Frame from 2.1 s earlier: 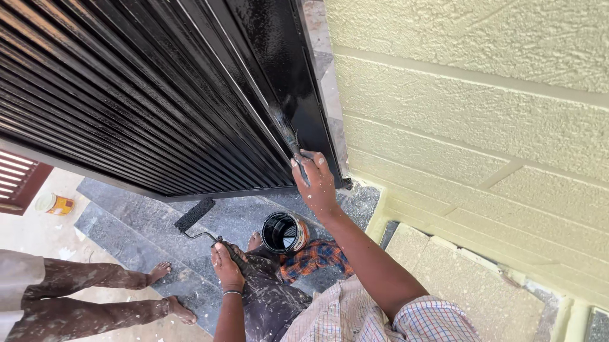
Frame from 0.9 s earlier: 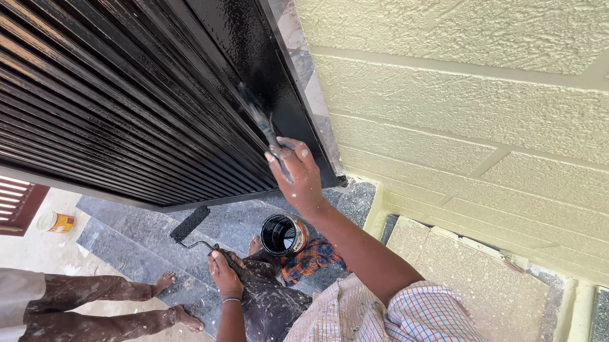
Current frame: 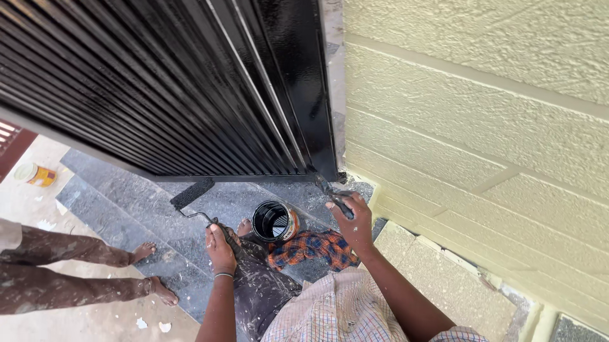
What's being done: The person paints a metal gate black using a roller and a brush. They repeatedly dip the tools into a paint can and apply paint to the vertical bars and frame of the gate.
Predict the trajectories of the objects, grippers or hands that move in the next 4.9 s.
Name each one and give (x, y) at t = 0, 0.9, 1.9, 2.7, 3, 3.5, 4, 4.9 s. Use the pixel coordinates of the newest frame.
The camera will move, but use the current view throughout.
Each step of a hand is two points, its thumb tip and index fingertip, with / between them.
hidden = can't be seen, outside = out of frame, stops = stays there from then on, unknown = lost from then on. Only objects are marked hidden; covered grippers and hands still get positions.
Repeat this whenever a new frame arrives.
black paint roller: (192, 194) (177, 200) (174, 209) (170, 203) (174, 205) (173, 199) (168, 195) (177, 198)
paint brush: (329, 192) (313, 177) (275, 196) (279, 224) (282, 218) (298, 214) (330, 185) (293, 148)
left hand: (212, 225)/(222, 229) (201, 232)/(213, 235) (200, 231)/(216, 230) (190, 231)/(205, 229) (195, 234)/(208, 231) (202, 235)/(208, 234) (192, 229)/(206, 231) (198, 233)/(209, 236)
right hand: (327, 206)/(333, 200) (314, 190)/(316, 185) (275, 206)/(276, 202) (295, 235)/(285, 230) (287, 221)/(290, 215) (302, 210)/(307, 214) (334, 189)/(334, 190) (287, 177)/(289, 166)

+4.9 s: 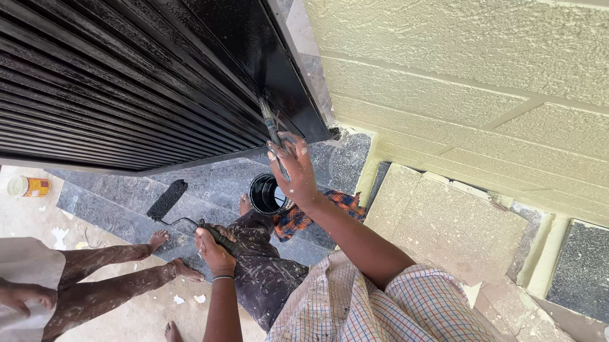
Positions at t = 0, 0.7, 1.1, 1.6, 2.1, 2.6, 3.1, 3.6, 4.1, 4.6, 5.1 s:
black paint roller: (167, 199) (163, 200) (167, 200) (162, 198) (163, 202) (157, 201) (153, 209) (154, 209) (154, 209) (154, 200) (158, 199)
paint brush: (272, 128) (294, 141) (278, 130) (295, 144) (290, 135) (301, 137) (308, 153) (297, 141) (306, 141) (318, 156) (311, 182)
left hand: (199, 229)/(211, 229) (196, 228)/(210, 226) (200, 229)/(214, 228) (194, 227)/(210, 227) (194, 231)/(209, 229) (196, 235)/(210, 234) (189, 239)/(204, 236) (192, 240)/(207, 235) (189, 238)/(204, 236) (188, 229)/(204, 229) (193, 228)/(207, 224)
right hand: (272, 162)/(271, 150) (293, 160)/(294, 153) (274, 154)/(275, 146) (295, 159)/(295, 153) (288, 157)/(291, 149) (300, 156)/(302, 147) (302, 161)/(306, 153) (294, 154)/(297, 147) (307, 148)/(307, 142) (327, 167)/(325, 164) (332, 196)/(324, 189)

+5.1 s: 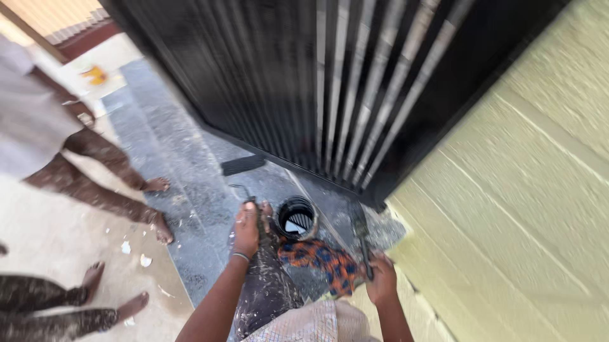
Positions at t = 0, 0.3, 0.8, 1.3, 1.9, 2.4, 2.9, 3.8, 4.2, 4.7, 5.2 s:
black paint roller: (243, 165) (259, 162) (251, 159) (247, 166) (249, 173) (248, 182) (249, 180) (252, 175) stops
paint brush: (362, 236) (364, 219) (385, 205) (381, 216) (382, 207) (381, 206) (385, 215) (389, 201) (388, 209) stops
left hand: (250, 206)/(260, 211) (265, 202)/(272, 209) (256, 200)/(258, 196) (259, 221)/(255, 207) (256, 217)/(267, 223) (257, 223)/(268, 229) (257, 221)/(268, 226) (261, 216)/(271, 222) stops
right hand: (373, 260)/(368, 249) (358, 224)/(354, 222) (389, 227)/(387, 229) (378, 231)/(384, 227) (375, 225)/(380, 221) (376, 222)/(380, 217) (384, 227)/(390, 223) (383, 219)/(388, 210) (383, 226)/(387, 221) (384, 218)/(387, 216) (389, 218)/(389, 218)

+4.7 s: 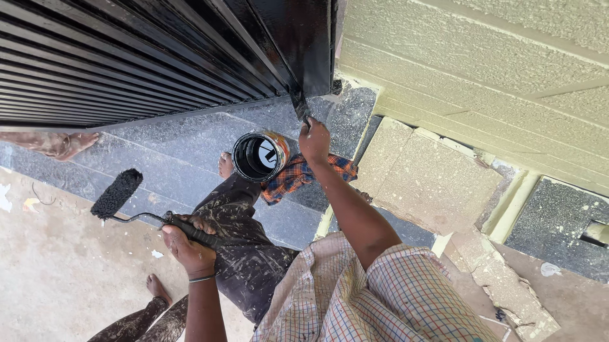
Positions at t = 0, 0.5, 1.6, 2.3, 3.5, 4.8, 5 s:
black paint roller: (117, 194) (116, 198) (118, 196) (123, 185) (134, 184) (109, 188) (113, 184)
paint brush: (303, 110) (309, 108) (307, 110) (301, 111) (260, 157) (258, 158) (263, 166)
left hand: (165, 229)/(186, 221) (160, 231)/(185, 221) (162, 229)/(185, 221) (165, 218)/(185, 213) (192, 220)/(175, 210) (147, 218)/(170, 209) (153, 215)/(173, 207)
right hand: (306, 127)/(310, 122) (313, 121)/(314, 121) (311, 125)/(318, 119) (300, 124)/(303, 118) (262, 159)/(269, 148) (271, 169)/(265, 167) (277, 177)/(271, 176)

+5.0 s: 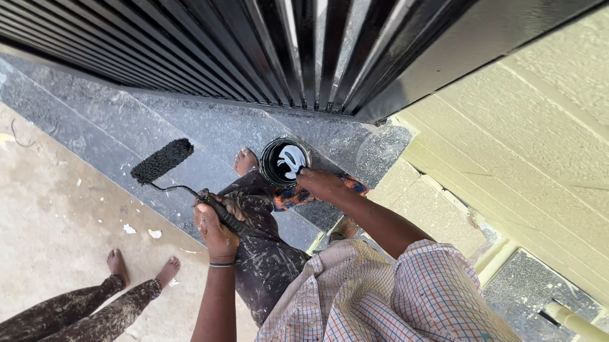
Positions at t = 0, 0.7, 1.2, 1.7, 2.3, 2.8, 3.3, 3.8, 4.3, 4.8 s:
black paint roller: (162, 161) (176, 158) (175, 161) (191, 149) (191, 157) (189, 149) (197, 151) (180, 155) (186, 150) (182, 153)
paint brush: (298, 172) (318, 157) (324, 164) (336, 140) (328, 116) (344, 70) (335, 88) (306, 120) (316, 120) (327, 99)
left hand: (199, 205)/(217, 200) (209, 205)/(224, 201) (206, 202)/(223, 202) (220, 193)/(236, 196) (238, 210)/(227, 194) (221, 195)/(233, 191) (225, 194)/(234, 189) (216, 200)/(229, 197) (220, 197)/(225, 185) (216, 199)/(229, 195)
right hand: (310, 187)/(304, 183) (318, 159)/(326, 156) (349, 164)/(344, 164) (346, 162)/(344, 160) (338, 132)/(340, 126) (359, 98)/(359, 88) (351, 120)/(353, 110) (316, 133)/(318, 125) (329, 138)/(335, 129) (344, 129)/(346, 120)

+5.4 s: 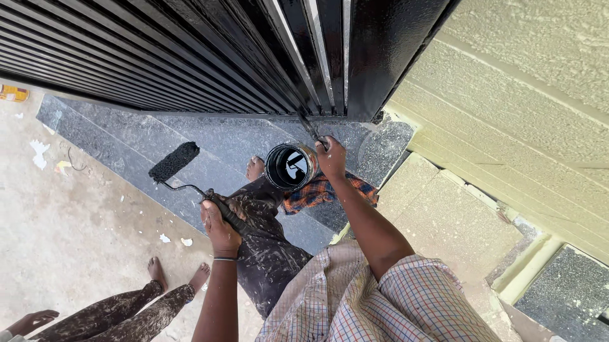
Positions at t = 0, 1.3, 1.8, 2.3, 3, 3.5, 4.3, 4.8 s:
black paint roller: (174, 161) (174, 161) (176, 159) (172, 165) (172, 163) (167, 163) (172, 171) (163, 180)
paint brush: (311, 130) (312, 126) (310, 127) (308, 128) (276, 119) (292, 131) (288, 152) (302, 167)
left hand: (214, 205)/(218, 199) (202, 199)/(217, 198) (205, 199)/(221, 199) (199, 202)/(215, 202) (200, 202)/(216, 202) (197, 202)/(214, 202) (204, 209)/(220, 206) (193, 215)/(211, 210)
right hand: (317, 142)/(321, 139) (316, 132)/(319, 127) (314, 140)/(316, 137) (312, 139)/(315, 136) (282, 130)/(286, 124) (295, 142)/(300, 137) (296, 170)/(302, 159) (303, 168)/(310, 161)

